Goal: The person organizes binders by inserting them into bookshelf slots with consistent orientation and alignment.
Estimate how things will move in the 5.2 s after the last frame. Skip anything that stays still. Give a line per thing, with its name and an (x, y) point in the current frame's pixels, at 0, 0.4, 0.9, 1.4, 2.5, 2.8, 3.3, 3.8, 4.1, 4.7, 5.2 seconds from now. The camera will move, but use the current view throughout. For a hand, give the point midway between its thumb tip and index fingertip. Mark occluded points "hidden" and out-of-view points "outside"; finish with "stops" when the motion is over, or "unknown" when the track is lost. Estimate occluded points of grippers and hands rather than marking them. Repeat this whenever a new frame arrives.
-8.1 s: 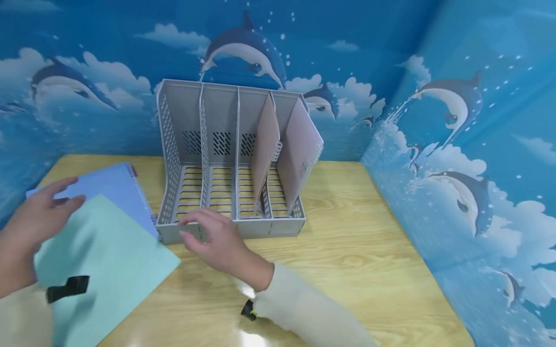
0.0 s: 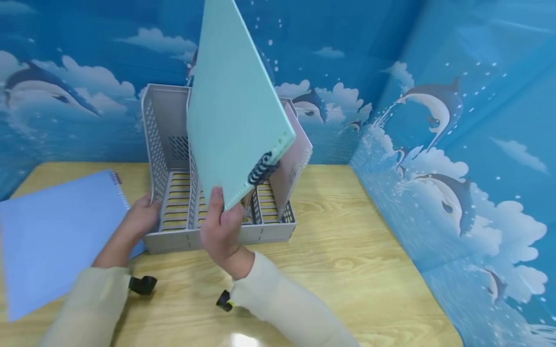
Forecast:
mint green binder with black rings: (233, 111) (263, 111) (272, 113) (256, 115) (233, 121) (230, 123) (228, 131) (225, 148) stops
right hand: (217, 180) (234, 177) (241, 177) (236, 170) (229, 161) (226, 162) (226, 168) (224, 176) (224, 174) (224, 175) (219, 173)

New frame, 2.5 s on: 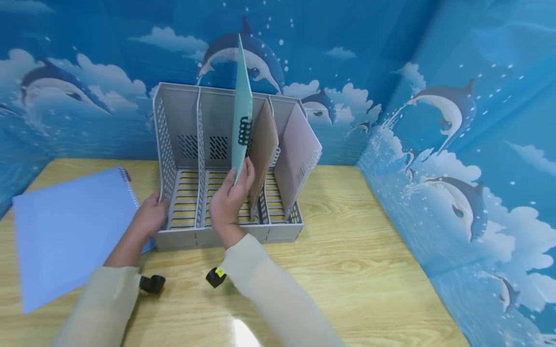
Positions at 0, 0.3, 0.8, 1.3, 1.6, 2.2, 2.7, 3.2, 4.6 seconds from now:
mint green binder with black rings: (242, 120) (239, 123) (237, 130) (233, 147) (232, 145) (234, 146) (234, 147) (234, 149) (233, 153)
left hand: (163, 190) (164, 191) (164, 190) (164, 191) (164, 191) (163, 191) (163, 191) (163, 190) (108, 172)
right hand: (237, 160) (235, 161) (235, 168) (232, 175) (233, 174) (232, 175) (227, 173) (232, 174) (177, 222)

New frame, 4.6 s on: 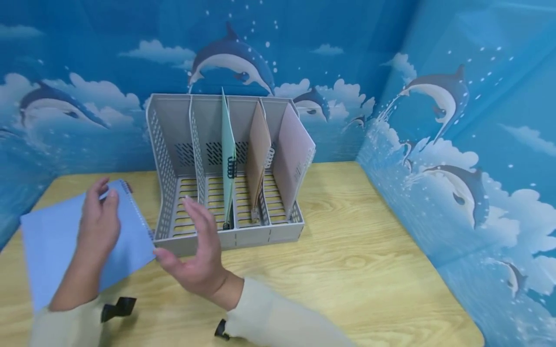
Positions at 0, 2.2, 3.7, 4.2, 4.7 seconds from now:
blue binder with purple rings: (74, 243) (91, 241) (95, 251) (95, 260) (87, 263)
left hand: (105, 184) (128, 206) (122, 213) (117, 213) (106, 201)
right hand: (169, 227) (113, 241) (126, 240) unknown

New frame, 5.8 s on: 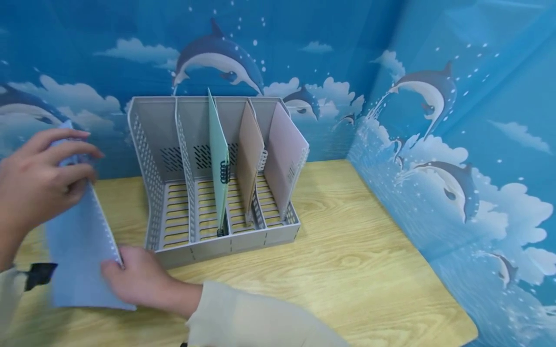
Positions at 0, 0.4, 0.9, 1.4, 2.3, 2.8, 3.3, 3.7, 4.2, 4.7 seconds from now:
blue binder with purple rings: (83, 236) (89, 209) (111, 157) (79, 143) (191, 119) (175, 125) (178, 129) (183, 133) (179, 139) (178, 141)

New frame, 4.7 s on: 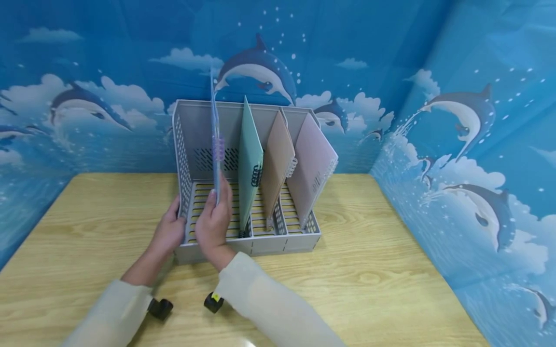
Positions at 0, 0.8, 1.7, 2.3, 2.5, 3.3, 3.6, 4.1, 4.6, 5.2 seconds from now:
blue binder with purple rings: (215, 143) (217, 144) (210, 147) (217, 153) (217, 155) (214, 161) stops

